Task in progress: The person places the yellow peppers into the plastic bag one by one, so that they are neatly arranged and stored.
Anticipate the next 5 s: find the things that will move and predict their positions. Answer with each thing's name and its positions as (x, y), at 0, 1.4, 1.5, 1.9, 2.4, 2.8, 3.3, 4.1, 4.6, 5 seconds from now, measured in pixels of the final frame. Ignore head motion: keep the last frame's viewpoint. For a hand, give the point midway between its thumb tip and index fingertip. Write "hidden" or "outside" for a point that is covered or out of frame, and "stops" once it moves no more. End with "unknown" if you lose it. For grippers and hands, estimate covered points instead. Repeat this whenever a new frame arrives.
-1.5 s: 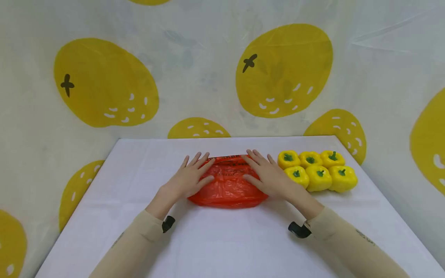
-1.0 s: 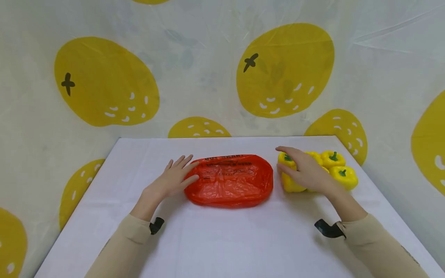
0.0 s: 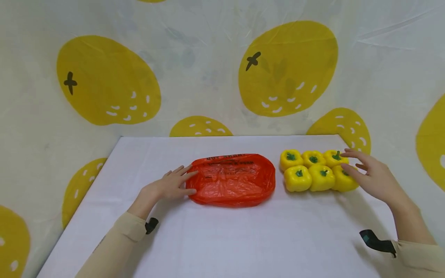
yellow bell pepper: (345, 178) (346, 178) (347, 178) (351, 179) (356, 171) (354, 158) (320, 152) (269, 158) (251, 161) (239, 163)
right hand: (347, 161) (357, 176) (358, 177) (364, 176) (371, 169) (368, 155) (334, 151) (279, 158) (259, 161) (245, 162)

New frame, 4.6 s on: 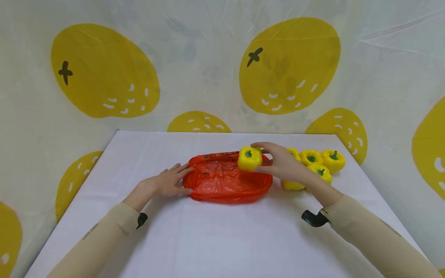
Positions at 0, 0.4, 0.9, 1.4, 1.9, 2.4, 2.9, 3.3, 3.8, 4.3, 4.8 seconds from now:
yellow bell pepper: (250, 159) (237, 161) (220, 160) (212, 161) stops
right hand: (257, 159) (243, 160) (226, 160) (217, 159) (214, 159) (216, 161) (231, 159) (252, 154) (274, 150) (300, 146) (324, 145)

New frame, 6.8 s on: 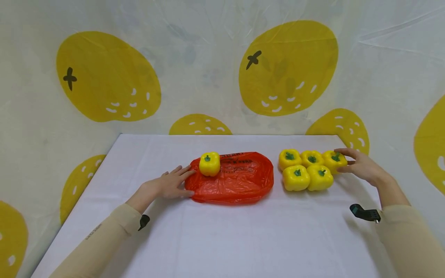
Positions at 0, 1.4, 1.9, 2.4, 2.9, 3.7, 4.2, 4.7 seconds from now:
yellow bell pepper: (334, 161) (339, 163) (345, 157) (340, 151) (324, 151) (300, 153) (284, 158) (269, 166)
right hand: (340, 160) (347, 160) (354, 154) (348, 147) (333, 148) (308, 151) (292, 157) (276, 166)

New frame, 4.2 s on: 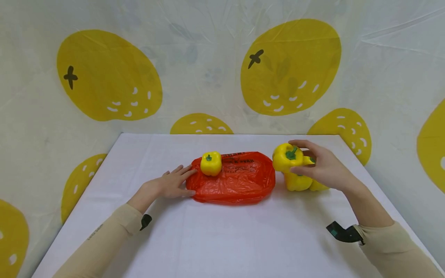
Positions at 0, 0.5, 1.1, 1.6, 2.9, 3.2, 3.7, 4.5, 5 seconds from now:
yellow bell pepper: (288, 158) (272, 166) (254, 177) (238, 181) (216, 182) (213, 182) stops
right hand: (294, 157) (278, 166) (259, 176) (243, 180) (222, 181) (219, 181) (217, 182) (219, 182) (229, 180)

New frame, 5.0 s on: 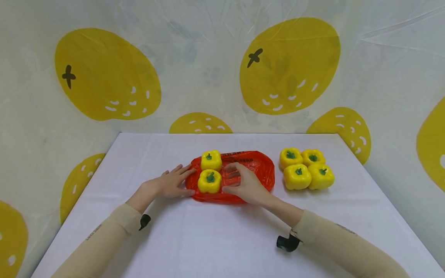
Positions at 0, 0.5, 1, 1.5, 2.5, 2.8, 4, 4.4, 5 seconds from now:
right hand: (228, 179) (240, 169) (257, 162) (286, 155) (322, 158) (326, 164) (330, 174) (331, 176) (335, 174)

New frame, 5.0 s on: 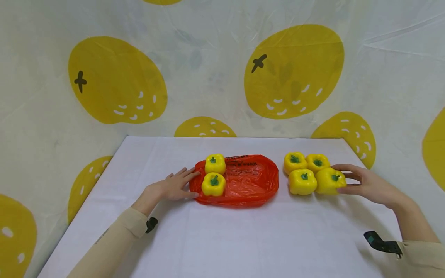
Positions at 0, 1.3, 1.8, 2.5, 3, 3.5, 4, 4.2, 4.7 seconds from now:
yellow bell pepper: (330, 181) (327, 157) (309, 153) (281, 154) (268, 156) (255, 161) (244, 163) (241, 163) (236, 165)
right hand: (340, 179) (338, 155) (319, 151) (290, 152) (276, 155) (262, 160) (251, 162) (247, 162) (242, 163)

